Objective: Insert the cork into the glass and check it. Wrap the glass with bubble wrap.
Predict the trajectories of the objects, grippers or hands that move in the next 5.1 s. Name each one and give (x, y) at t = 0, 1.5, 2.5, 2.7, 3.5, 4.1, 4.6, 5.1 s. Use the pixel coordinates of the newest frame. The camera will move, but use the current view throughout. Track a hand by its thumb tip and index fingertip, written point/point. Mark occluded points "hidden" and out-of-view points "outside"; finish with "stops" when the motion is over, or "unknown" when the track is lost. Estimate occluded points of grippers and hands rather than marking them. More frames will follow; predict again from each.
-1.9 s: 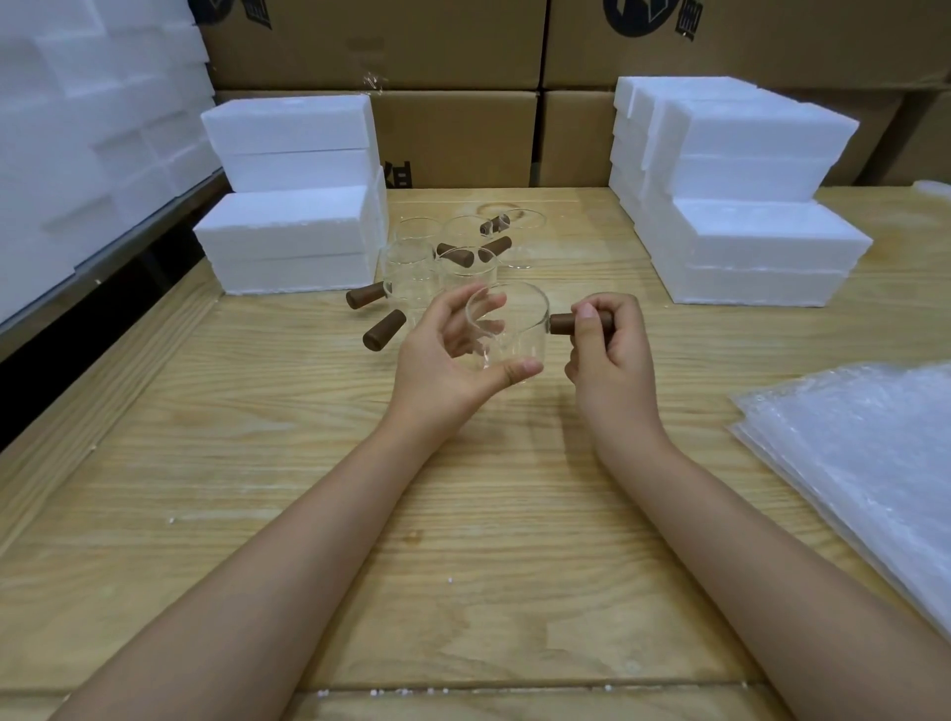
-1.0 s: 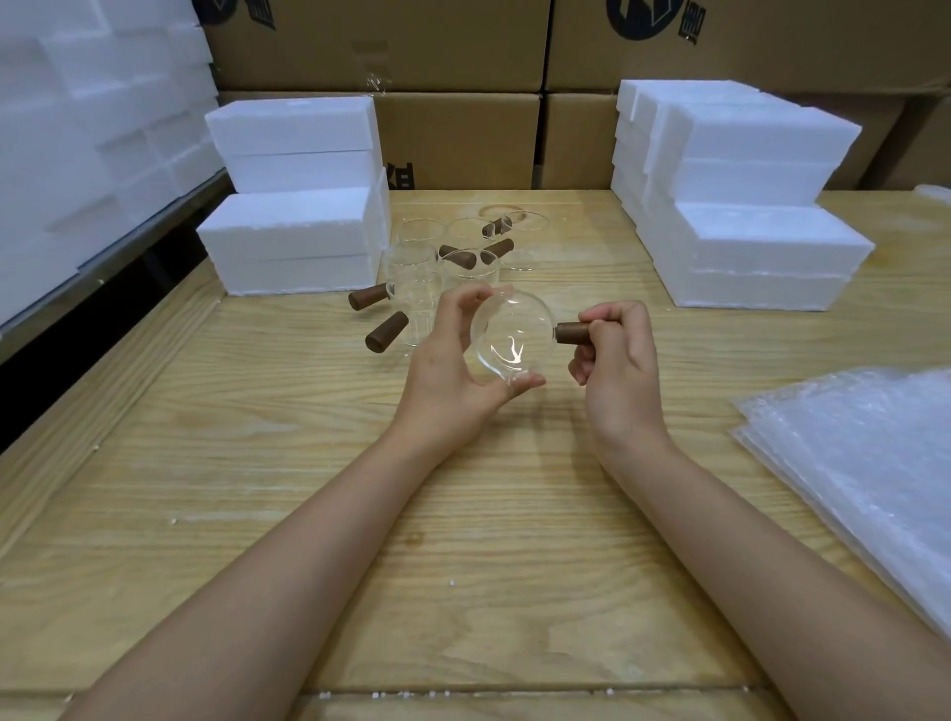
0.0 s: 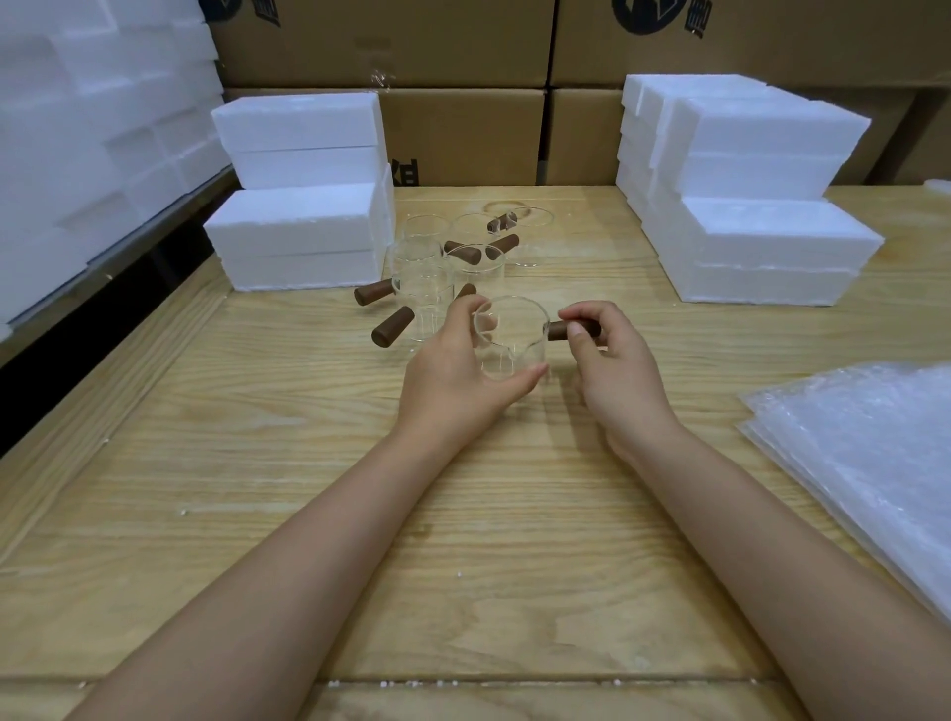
glass cup with wooden handle: (514, 336) (510, 342) hidden hidden (509, 364) (555, 386) (597, 305) (592, 312)
bubble wrap bag: (874, 458) (806, 308) (627, 324) (633, 306) (595, 293) (590, 306) (597, 305) (630, 314)
left hand: (545, 366)/(490, 299) (535, 370)/(487, 302) (595, 338)/(595, 340) (584, 319)/(594, 299) (536, 284)/(554, 234) (527, 317)/(555, 254) (523, 318)/(568, 252) (561, 298)/(616, 250)
right hand: (572, 322)/(559, 314) (889, 252)/(867, 220) (699, 298)/(665, 272) (667, 309)/(674, 248) (555, 379)/(539, 334) (618, 369)/(600, 352) (654, 320)/(651, 295) (638, 317)/(644, 309)

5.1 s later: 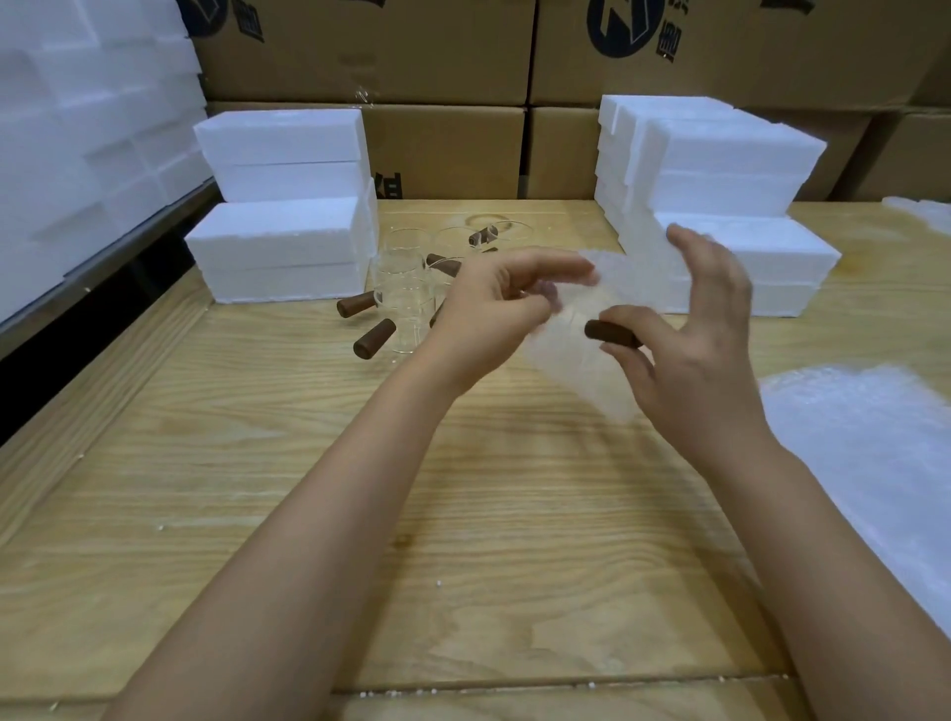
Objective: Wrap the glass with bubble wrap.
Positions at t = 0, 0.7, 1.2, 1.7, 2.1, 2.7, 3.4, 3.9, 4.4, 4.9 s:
glass cup with wooden handle: (568, 324) (591, 315) (558, 305) (513, 305) (508, 306) (526, 312) (570, 342) (551, 379) (560, 386) (556, 376)
bubble wrap bag: (602, 327) (617, 327) (607, 306) (565, 320) (581, 280) (605, 276) (616, 298) (569, 342) (578, 363) (559, 376)
left hand: (536, 311)/(588, 266) (504, 284)/(519, 266) (581, 318)/(561, 314) (579, 314)/(534, 296) (526, 308)/(516, 291) (571, 319)/(544, 303) (538, 283)/(537, 305) (513, 369)/(545, 353) (590, 365)/(588, 354) (511, 371)/(557, 342)
right hand: (610, 329)/(617, 321) (656, 320)/(654, 297) (630, 298)/(628, 287) (569, 324)/(593, 305) (773, 249)/(692, 275) (633, 286)/(631, 301) (634, 292)/(610, 311) (561, 331)/(568, 362) (564, 354)/(564, 368) (552, 331)/(531, 325)

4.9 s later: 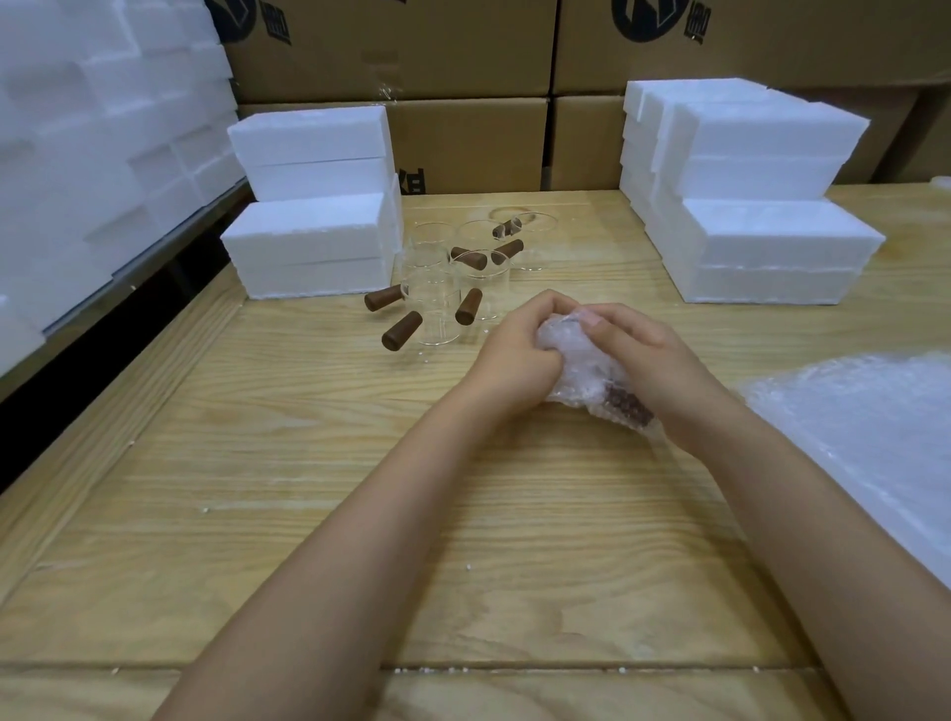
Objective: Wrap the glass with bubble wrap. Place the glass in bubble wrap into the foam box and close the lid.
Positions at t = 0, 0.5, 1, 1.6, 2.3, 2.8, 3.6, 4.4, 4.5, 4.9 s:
glass cup with wooden handle: (582, 366) (608, 364) (607, 363) (613, 363) (583, 322) (579, 303) (587, 305) stops
bubble wrap bag: (585, 366) (605, 360) (604, 357) (611, 360) (583, 319) (579, 303) stops
white foam box half: (774, 233) (774, 233) (774, 233) (774, 233) (774, 233) (774, 233) (774, 233) (669, 189) (589, 211) (476, 335)
white foam box half: (767, 282) (767, 282) (767, 282) (767, 282) (767, 282) (767, 282) (767, 282) (667, 261) (583, 293) (467, 419)
left hand: (537, 361)/(584, 331) (567, 367)/(618, 323) (613, 349)/(628, 326) (612, 414)/(611, 315) (561, 378)/(533, 289) (571, 369)/(535, 300) (739, 270)/(677, 245) (510, 186)/(550, 201) (413, 195)/(450, 224) (353, 317)/(353, 365)
right hand: (579, 320)/(558, 314) (592, 346)/(585, 306) (604, 354)/(590, 315) (623, 358)/(613, 330) (624, 313)/(625, 324) (614, 301)/(608, 301) (885, 221)/(892, 245) (834, 169)/(812, 211) (755, 199)/(735, 241) (598, 311)/(599, 349)

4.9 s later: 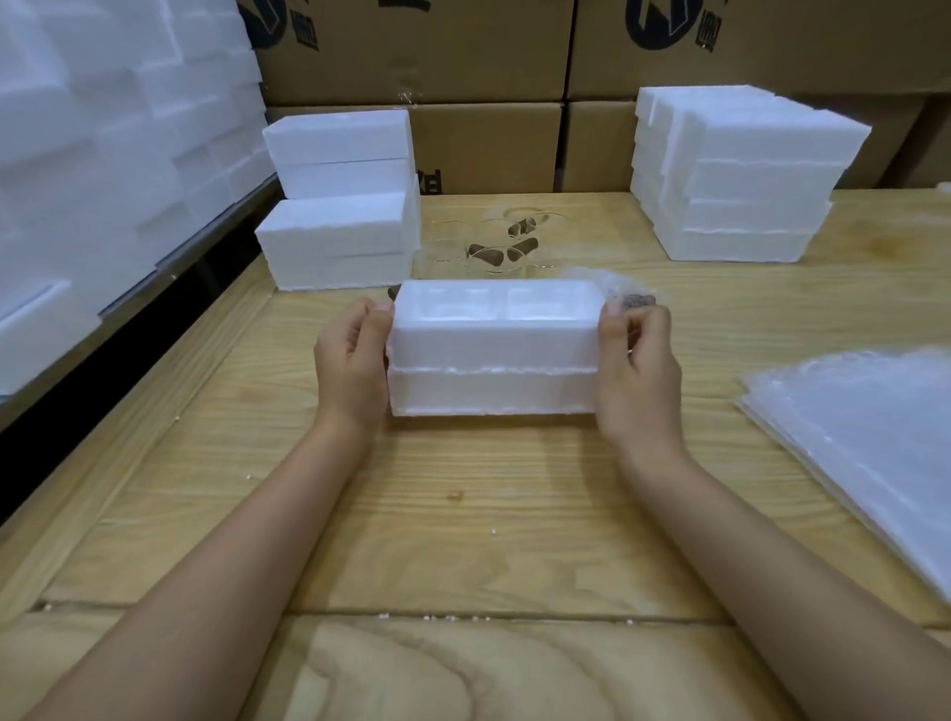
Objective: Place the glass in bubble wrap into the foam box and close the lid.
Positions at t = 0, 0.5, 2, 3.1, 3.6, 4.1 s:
glass cup with wooden handle: (597, 284) (597, 284) (592, 292) (536, 288) (531, 274) (530, 282)
bubble wrap bag: (600, 282) (600, 282) (594, 292) (537, 287) (534, 272) (532, 280)
white foam box half: (498, 323) (494, 303) (559, 433) stops
white foam box half: (495, 391) (493, 338) stops
left hand: (386, 303)/(384, 349) (391, 294)/(389, 331) (460, 255)/(462, 287) (506, 256)/(526, 261) (491, 258)/(513, 255) (484, 312)/(502, 247)
right hand: (611, 301)/(611, 337) (582, 292)/(592, 319) (625, 294)/(638, 266) (599, 257)/(603, 284) (599, 256)/(605, 278) (592, 308)/(598, 278)

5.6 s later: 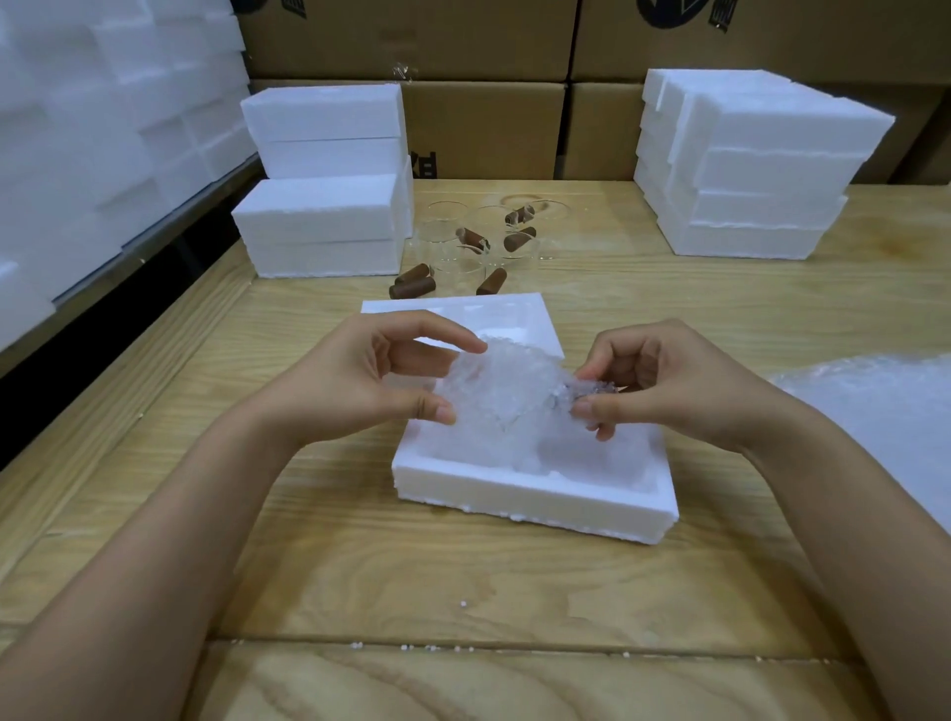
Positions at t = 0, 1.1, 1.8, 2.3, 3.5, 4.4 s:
white foam box half: (535, 464) (535, 464) (535, 464) (535, 464) (535, 464) (544, 402)
white foam box half: (468, 320) (468, 320) (522, 288) (564, 350) (557, 394) (545, 324)
left hand: (468, 427)/(487, 347) (345, 317)/(349, 338) (408, 312)/(388, 257) (417, 378)/(449, 308) (431, 380)/(460, 374) (457, 427)/(456, 298)
right hand: (581, 416)/(581, 399) (569, 312)/(570, 342) (669, 262)/(634, 292) (702, 310)/(677, 314) (678, 403)/(693, 391) (647, 382)/(661, 302)

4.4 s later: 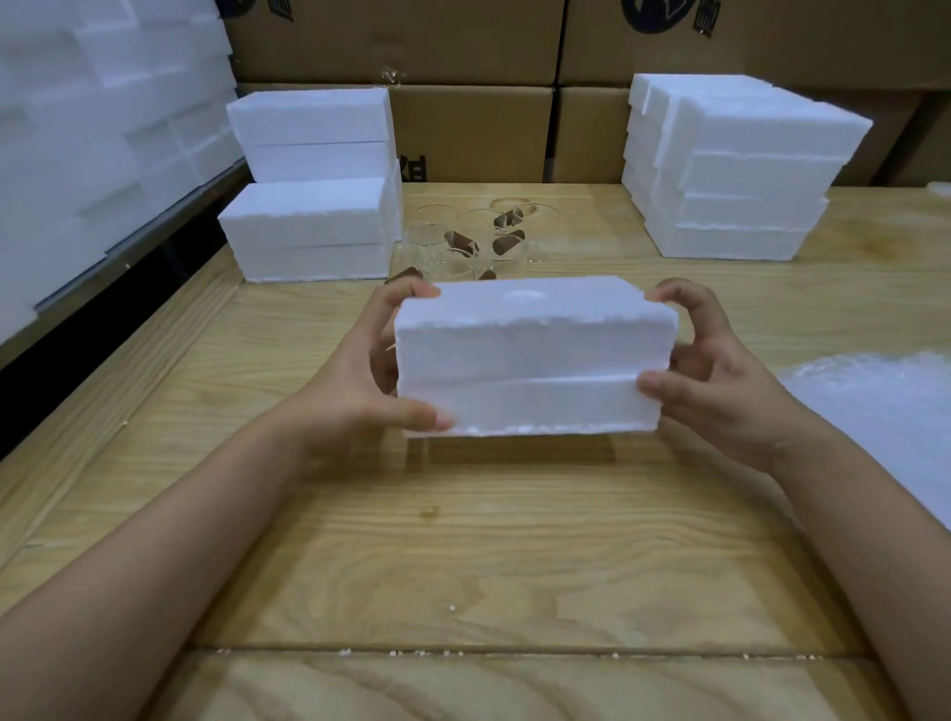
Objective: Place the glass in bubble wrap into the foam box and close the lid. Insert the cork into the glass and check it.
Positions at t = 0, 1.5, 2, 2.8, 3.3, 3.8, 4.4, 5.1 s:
white foam box half: (532, 404) (460, 220) (297, 167) (298, 184) stops
white foam box half: (532, 327) (461, 139) (287, 107) (288, 127) stops
glass cup with wooden handle: (499, 262) (499, 262) (499, 262) (499, 262) (499, 262) (488, 269) (552, 294) (528, 327)
left hand: (446, 431)/(444, 301) (356, 167)/(368, 143) (217, 120)/(223, 105) (169, 131)/(128, 116) (422, 286)/(428, 285) (409, 289)/(415, 289) (450, 296)/(457, 287) (553, 364)/(531, 281)
right hand: (635, 383)/(648, 304) (546, 201)/(593, 101) (354, 166)/(376, 99) (378, 158)/(436, 73) (612, 301)/(634, 280) (470, 270)/(471, 300) (596, 303)/(590, 301) (606, 306)/(587, 301)

